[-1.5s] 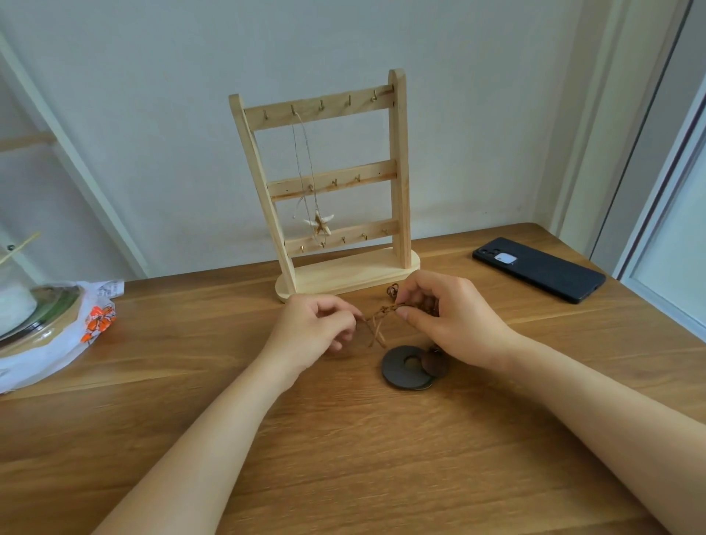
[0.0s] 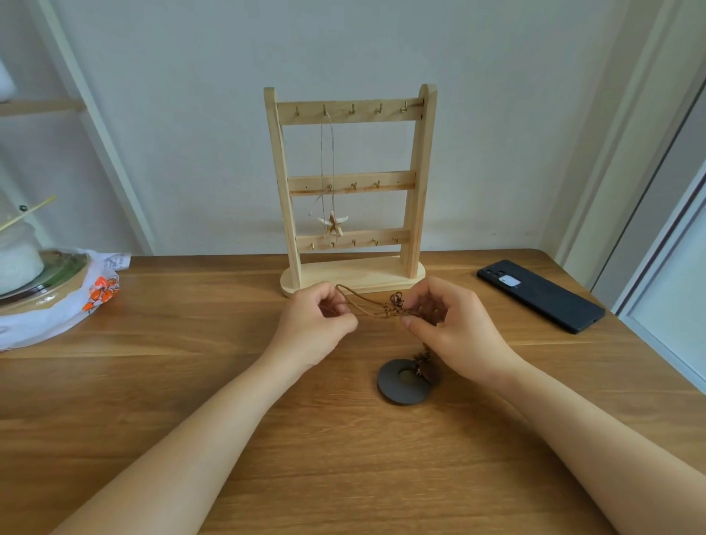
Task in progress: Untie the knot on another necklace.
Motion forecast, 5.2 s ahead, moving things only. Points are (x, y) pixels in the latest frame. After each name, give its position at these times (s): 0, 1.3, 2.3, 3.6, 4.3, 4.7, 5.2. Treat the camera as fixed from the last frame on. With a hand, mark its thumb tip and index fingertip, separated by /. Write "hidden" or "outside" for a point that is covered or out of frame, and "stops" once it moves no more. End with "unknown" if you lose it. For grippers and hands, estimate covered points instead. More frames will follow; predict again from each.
left hand: (352, 321)/(346, 315) (372, 339)/(384, 333) (368, 302)/(370, 292) (375, 314)/(385, 315) (322, 275)/(330, 270) (385, 317)/(390, 320) (384, 325)/(385, 325)
right hand: (403, 320)/(407, 309) (394, 331)/(385, 319) (395, 322)/(393, 317) (396, 322)/(392, 316) (402, 320)/(396, 306) (396, 329)/(393, 313) (393, 330)/(390, 314)

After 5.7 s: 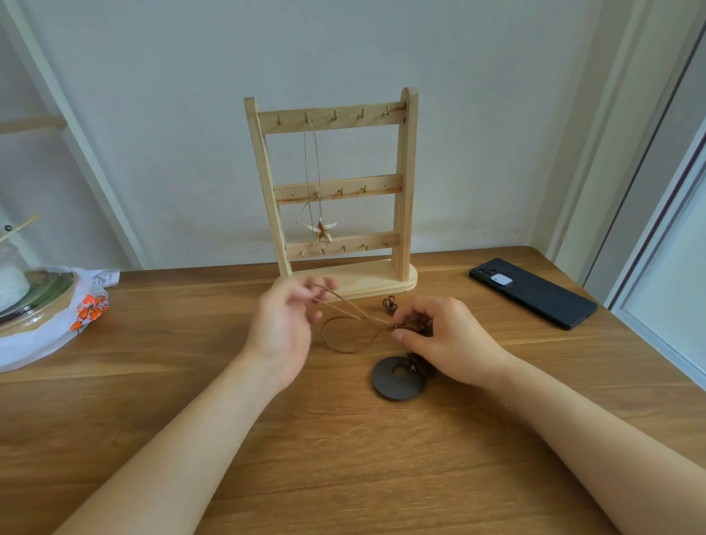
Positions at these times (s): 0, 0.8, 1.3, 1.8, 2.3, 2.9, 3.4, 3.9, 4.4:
left hand: (312, 296)/(315, 299) (375, 321)/(381, 325) (376, 327)/(380, 332) (366, 321)/(373, 334) (330, 303)/(328, 309) (292, 281)/(299, 284) (372, 331)/(378, 336) (362, 320)/(363, 317) (368, 336)/(373, 339)
right hand: (393, 330)/(389, 322) (388, 339)/(381, 325) (390, 336)/(385, 325) (387, 342)/(381, 335) (390, 342)/(383, 335) (389, 338)/(380, 325) (388, 334)/(379, 323) (388, 343)/(379, 337) (392, 334)/(384, 324)

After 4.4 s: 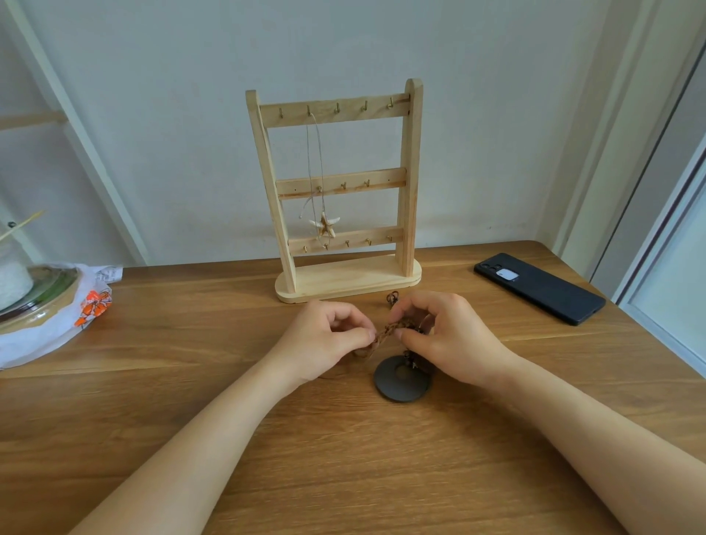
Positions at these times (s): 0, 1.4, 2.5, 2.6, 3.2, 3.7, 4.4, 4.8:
left hand: (372, 333)/(377, 336) (290, 285)/(288, 275) (386, 324)/(380, 317) (381, 325)/(382, 318) (379, 318)/(381, 313) (370, 320)/(373, 318) (266, 287)/(264, 284) (313, 285)/(309, 273)
right hand: (396, 331)/(388, 321) (396, 325)/(394, 313) (394, 317)/(387, 329) (393, 318)/(387, 332) (394, 311)/(389, 334) (390, 321)/(383, 321) (398, 316)/(392, 318) (400, 315)/(395, 322)

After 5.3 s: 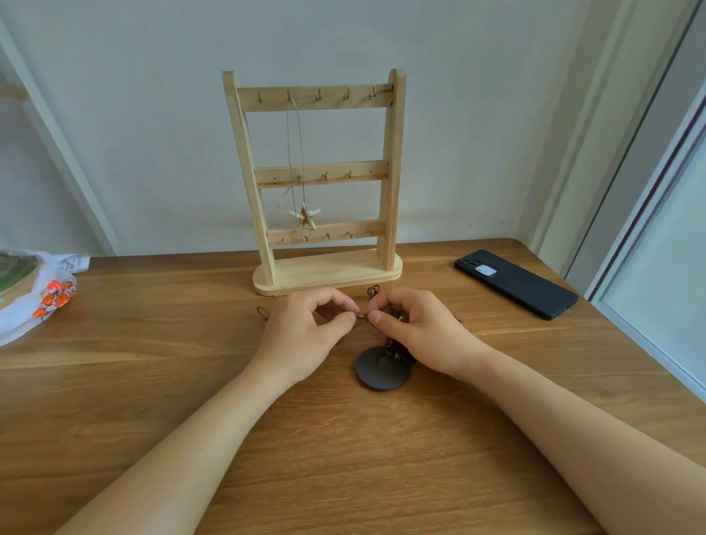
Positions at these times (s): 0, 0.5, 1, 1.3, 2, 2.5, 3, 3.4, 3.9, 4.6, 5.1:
left hand: (355, 314)/(359, 314) (357, 315)/(358, 317) (356, 326)/(363, 329) (353, 325)/(356, 333) (250, 278)/(251, 277) (354, 319)/(360, 317) (343, 310)/(351, 319) (352, 326)/(356, 323) (315, 295)/(323, 303) (304, 277)/(308, 274) (357, 321)/(363, 322)
right hand: (373, 313)/(366, 317) (372, 312)/(364, 313) (376, 313)/(369, 306) (372, 314)/(366, 305) (375, 327)/(372, 312) (372, 319)/(361, 311) (370, 326)/(371, 312) (369, 326)/(371, 314) (377, 316)/(377, 306) (372, 320)/(373, 310) (366, 328)/(364, 317)

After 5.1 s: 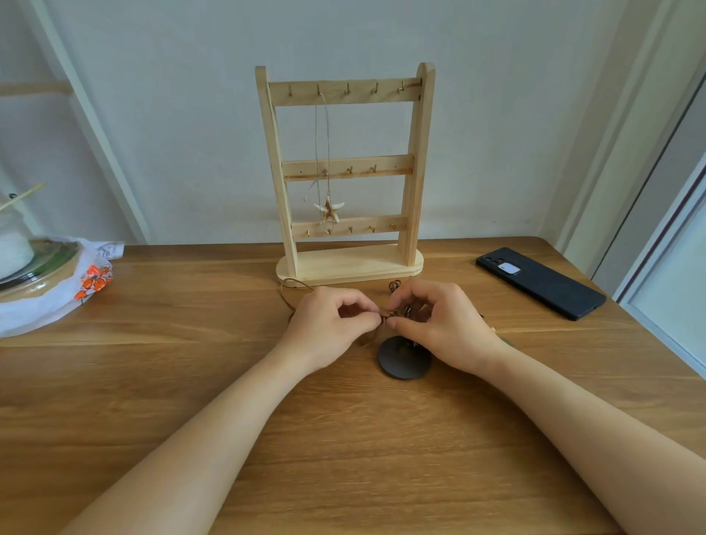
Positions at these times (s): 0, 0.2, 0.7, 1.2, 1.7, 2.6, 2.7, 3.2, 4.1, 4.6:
brown cord necklace with dark disc pendant: (405, 354) (404, 355) (405, 357) (405, 345) (398, 345) (358, 356) (353, 356) (342, 359) (322, 354) (327, 341)
left hand: (379, 314)/(386, 315) (380, 324)/(385, 320) (364, 319)/(364, 324) (272, 263)/(274, 265) (344, 279)/(353, 284) (384, 306)/(391, 329) (385, 309)/(394, 314) (379, 307)/(380, 321) (359, 291)/(347, 327) (357, 315)/(362, 306)
right hand: (388, 321)/(386, 309) (388, 325)/(385, 315) (385, 321)/(385, 310) (398, 307)/(403, 300) (402, 293)/(406, 292) (399, 305)/(394, 296) (403, 294)/(398, 293) (383, 320)/(386, 316) (503, 232)/(502, 234) (508, 228)/(504, 227)

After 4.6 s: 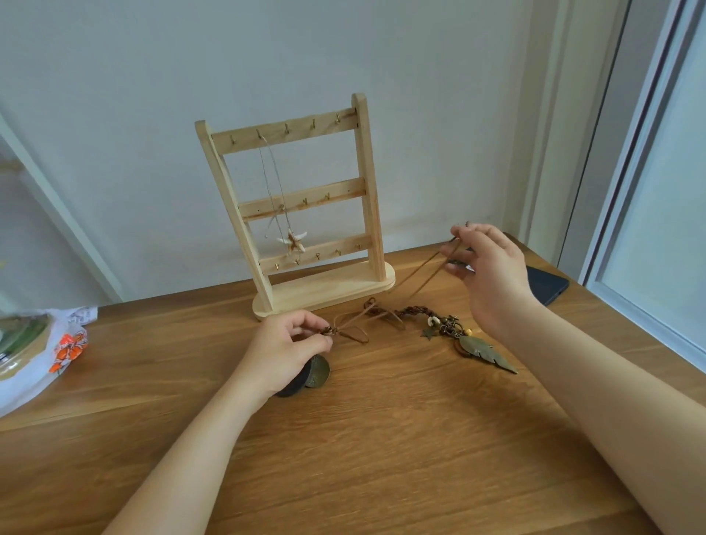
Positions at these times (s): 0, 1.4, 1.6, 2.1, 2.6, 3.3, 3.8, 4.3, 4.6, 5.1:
brown cord necklace with dark disc pendant: (306, 373) (303, 379) (305, 380) (303, 379) (344, 323) (300, 370) (312, 373) (305, 389) (350, 341) (362, 338)
left hand: (332, 340)/(335, 331) (342, 335)/(347, 342) (342, 335)/(347, 342) (338, 333)/(346, 341) (329, 333)/(332, 344) (333, 325)/(338, 325) (348, 329)/(357, 340) (350, 334)/(341, 364) (333, 324)/(330, 353) (349, 325)/(353, 319)
right hand: (460, 233)/(456, 232) (367, 311)/(364, 307) (367, 324)/(364, 321) (369, 320)/(365, 317) (438, 240)/(424, 243) (394, 284)/(399, 281) (365, 333)/(362, 328) (365, 348)/(364, 346) (369, 331)/(368, 326) (364, 327)/(364, 333)

